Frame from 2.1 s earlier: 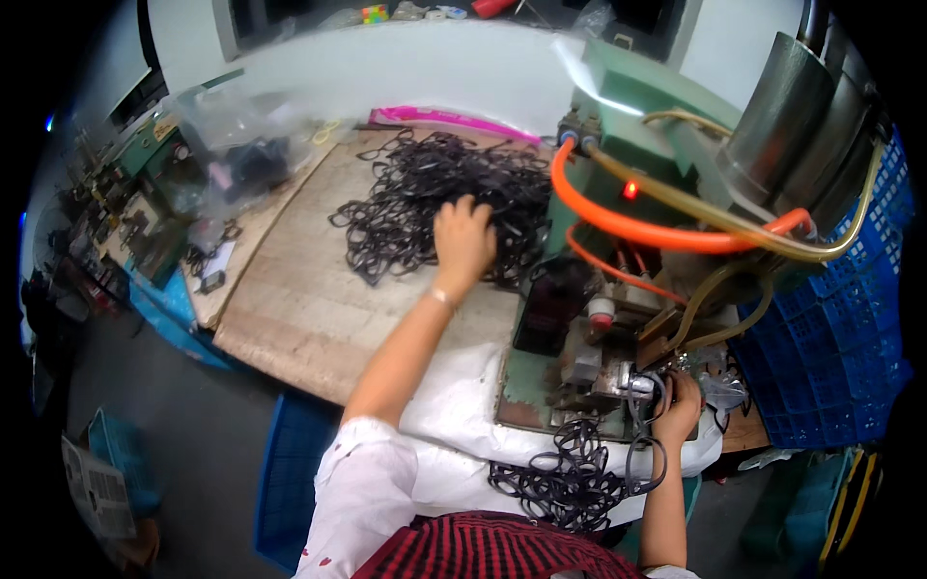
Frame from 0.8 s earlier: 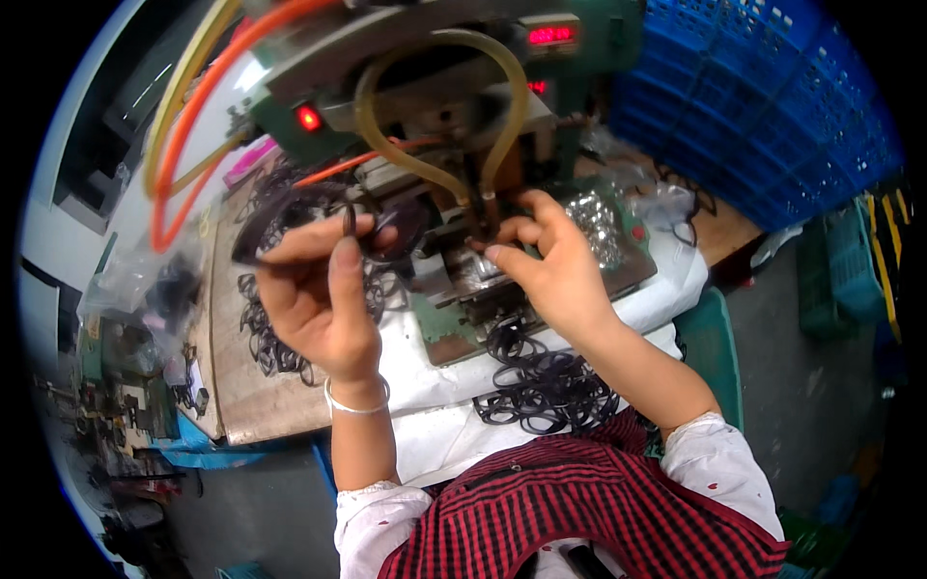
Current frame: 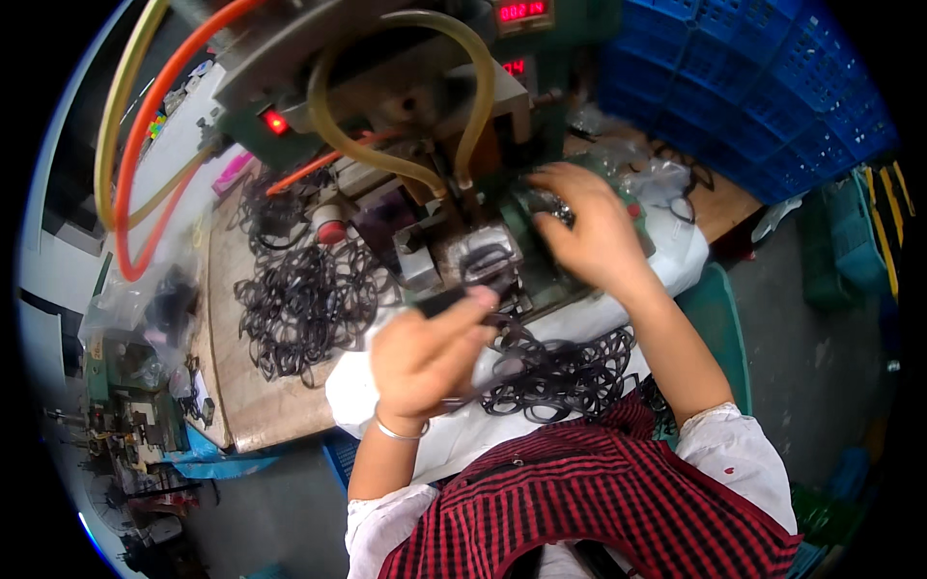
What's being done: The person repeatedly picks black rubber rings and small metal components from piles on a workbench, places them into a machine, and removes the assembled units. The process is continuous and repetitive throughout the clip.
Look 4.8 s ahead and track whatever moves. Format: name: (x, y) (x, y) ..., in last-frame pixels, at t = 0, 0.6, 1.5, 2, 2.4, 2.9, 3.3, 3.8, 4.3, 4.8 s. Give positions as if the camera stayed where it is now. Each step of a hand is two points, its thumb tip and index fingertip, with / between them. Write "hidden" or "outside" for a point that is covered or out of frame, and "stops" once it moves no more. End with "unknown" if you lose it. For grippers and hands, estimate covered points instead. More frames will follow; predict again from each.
black eyeglass frame: (471, 326) (528, 305) (524, 305) (524, 305) hidden hidden hidden hidden hidden hidden
black eyeglass frame: hidden hidden hidden (329, 298) (317, 300) (330, 246) (513, 314) (519, 306) stops
left hand: (478, 327)/(472, 328) (528, 317)/(526, 312) (348, 294)/(343, 299) (336, 288)/(326, 288) (289, 290)/(307, 276) (344, 268)/(331, 263) (511, 316)/(520, 318) (479, 331)/(471, 311) (318, 264)/(292, 247) (341, 292)/(341, 286)
right hand: (555, 222)/(550, 185) (591, 185)/(591, 179) (612, 233)/(609, 221) (497, 230)/(502, 189) (486, 236)/(496, 186) (505, 255)/(501, 196) (590, 211)/(594, 198) (580, 211)/(579, 202) (613, 228)/(615, 220) (503, 222)/(503, 188)

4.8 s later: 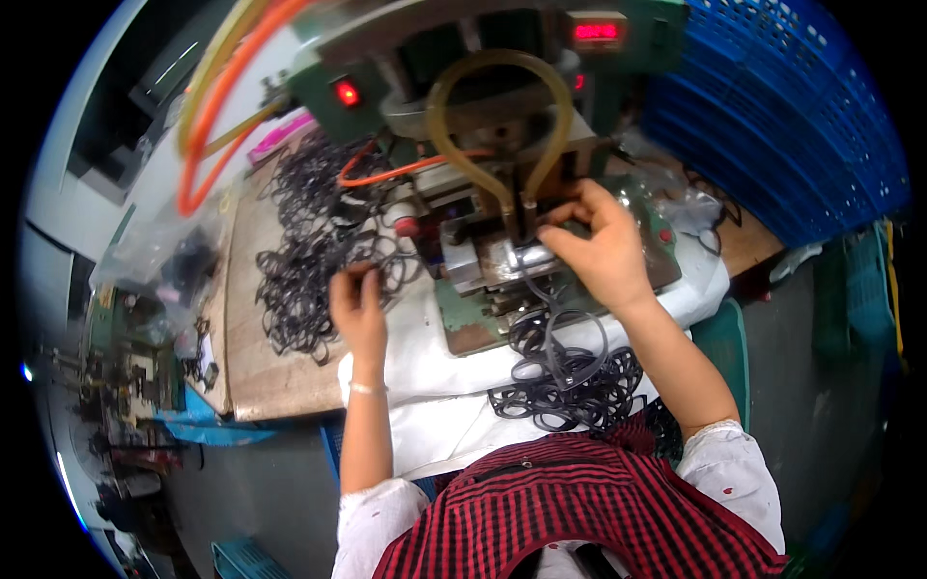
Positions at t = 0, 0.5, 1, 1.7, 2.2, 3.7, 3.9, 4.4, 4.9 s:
black eyeglass frame: (365, 272) (397, 251) (563, 312) (558, 310) (558, 310) hidden hidden hidden hidden
left hand: (370, 277)/(370, 271) (404, 264)/(395, 251) (548, 317)/(559, 321) (434, 249)/(371, 217) (365, 279)/(371, 264) (552, 316)/(554, 318) (561, 318)/(561, 316) (435, 271)/(396, 245) (384, 245)/(378, 242)
right hand: (546, 229)/(550, 197) (543, 270)/(546, 203) (625, 225)/(631, 221) (608, 229)/(608, 218) (591, 244)/(589, 217) (621, 229)/(625, 221) (632, 217)/(630, 209) (620, 234)/(618, 223) (626, 265)/(622, 251)

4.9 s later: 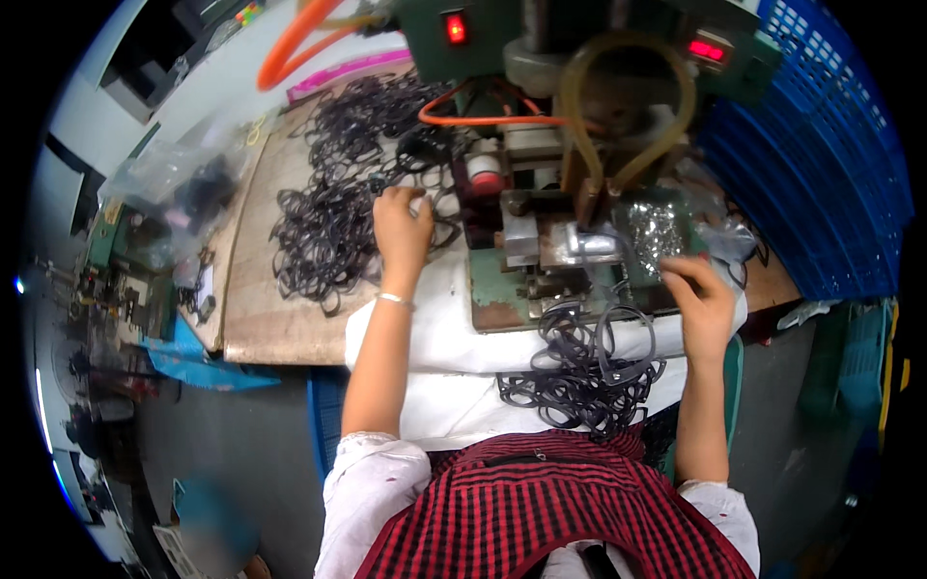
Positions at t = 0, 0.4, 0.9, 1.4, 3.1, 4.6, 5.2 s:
black eyeglass frame: hidden (384, 225) (559, 276) (621, 299) hidden hidden hidden
black eyeglass frame: hidden hidden hidden hidden (368, 249) (619, 304) (619, 304)
left hand: (425, 201)/(419, 197) (381, 210)/(379, 209) (550, 286)/(552, 284) (603, 314)/(609, 313) (372, 231)/(369, 235) (429, 223)/(418, 229) (391, 239)/(393, 235)
right hand: (670, 275)/(668, 261) (604, 222)/(619, 181) (643, 257)/(654, 223) (673, 236)/(675, 230) (599, 235)/(611, 187) (681, 261)/(683, 252) (612, 217)/(635, 177)

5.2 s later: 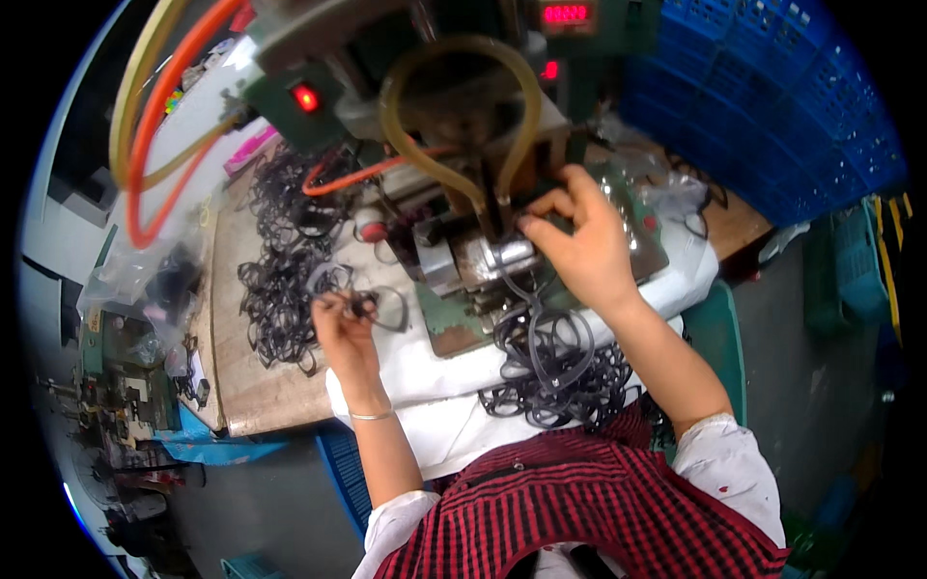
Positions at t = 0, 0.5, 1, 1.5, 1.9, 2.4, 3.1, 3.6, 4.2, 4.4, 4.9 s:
black eyeglass frame: (359, 300) (335, 211) (437, 306) (543, 305) (542, 308) (542, 308) (542, 308) hidden hidden hidden hidden
black eyeglass frame: hidden hidden hidden hidden hidden hidden (349, 281) (325, 289) (545, 311) stops
left hand: (334, 297)/(336, 293) (323, 236)/(314, 221) (438, 322)/(421, 314) (542, 331)/(529, 332) (518, 365)/(511, 349) (366, 288)/(366, 287) (352, 276)/(354, 263) (304, 272)/(313, 273) (524, 272)/(559, 302) (523, 271)/(564, 303) (580, 350)/(599, 354)
right hand: (525, 220)/(541, 170) (504, 234)/(531, 165) (549, 246)/(552, 193) (615, 214)/(619, 208) (621, 218)/(616, 209) (603, 223)/(600, 213) (514, 231)/(524, 177) (596, 254)/(600, 222) (613, 212)/(619, 210) (612, 209)/(617, 204) (603, 217)/(601, 208)

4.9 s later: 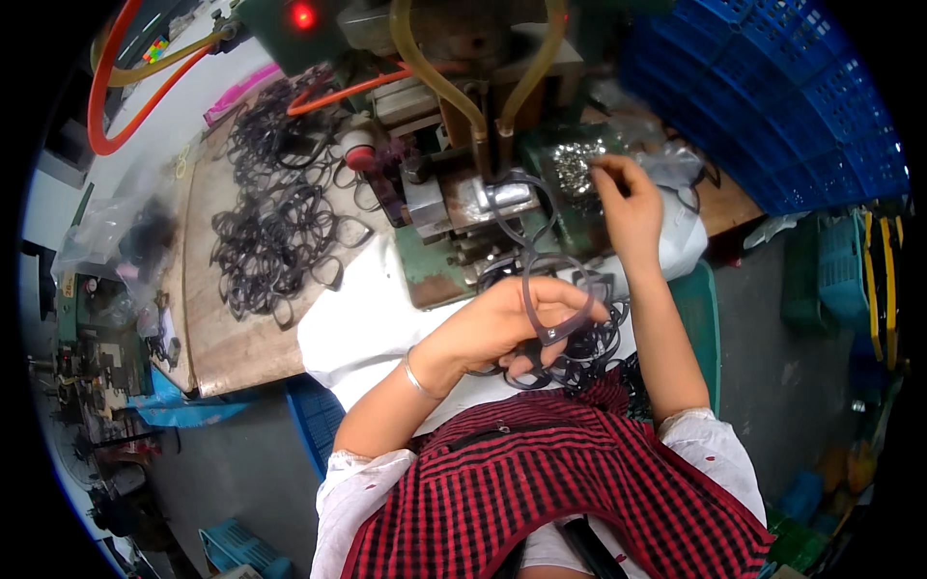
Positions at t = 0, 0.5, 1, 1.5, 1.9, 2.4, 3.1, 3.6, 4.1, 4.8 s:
black eyeglass frame: hidden (608, 297) (463, 419) (315, 127) (523, 256) (544, 250) (535, 255) (535, 255) hidden hidden
black eyeglass frame: hidden hidden hidden hidden hidden hidden hidden (323, 226) (420, 236) (514, 253)
left hand: (570, 303)/(588, 310) (611, 337)/(613, 330) (493, 404)/(508, 381) (357, 173)/(364, 158) (500, 221)/(531, 247) (509, 249)/(529, 262) (319, 258)/(316, 239) (297, 223)/(315, 208) (410, 226)/(458, 229) (508, 242)/(542, 262)
right hand: (596, 171)/(594, 162) (639, 197)/(637, 187) (506, 167)/(515, 120) (502, 184)/(518, 133) (600, 181)/(606, 173) (552, 151)/(559, 144) (616, 196)/(618, 187) (507, 170)/(514, 130) (558, 193)/(564, 150) (567, 177)/(565, 160)

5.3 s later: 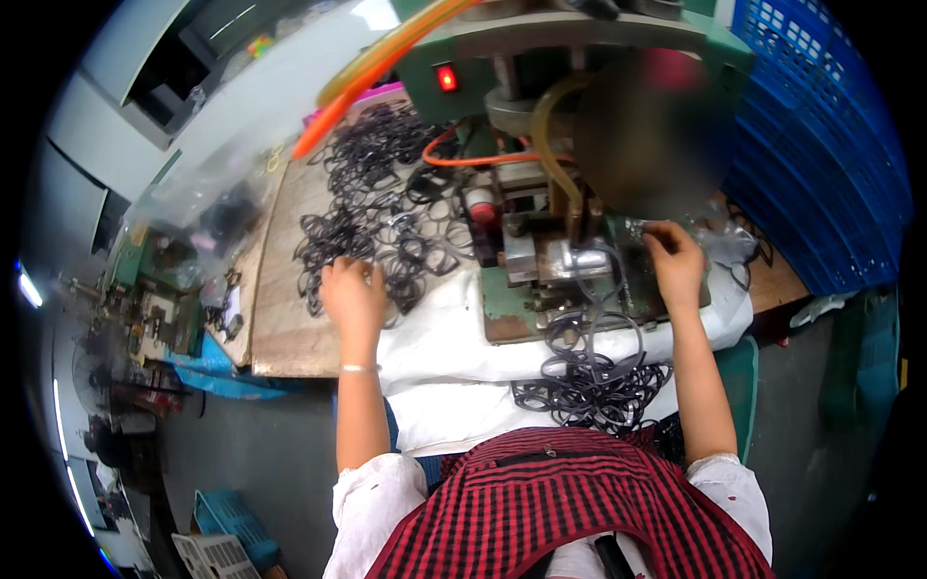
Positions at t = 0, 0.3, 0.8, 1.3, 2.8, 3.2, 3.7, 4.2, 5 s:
black eyeglass frame: hidden hidden (430, 237) (609, 313) (612, 303) (612, 303) hidden hidden hidden
black eyeglass frame: hidden hidden hidden hidden (400, 258) (411, 225) (586, 326) (463, 255) (465, 186)
left hand: (377, 272)/(369, 270) (405, 268)/(399, 271) (415, 243)/(409, 232) (580, 322)/(587, 325) (412, 260)/(412, 252) (420, 232)/(417, 221) (566, 324)/(579, 329) (440, 260)/(444, 241) (453, 225)/(455, 201)
right hand: (650, 240)/(651, 232) (670, 274)/(670, 264) (588, 242)/(595, 203) (661, 261)/(667, 248) (638, 260)/(637, 243) (586, 241)/(598, 204) (660, 266)/(666, 252) (670, 259)/(670, 252) (598, 237)/(601, 223)

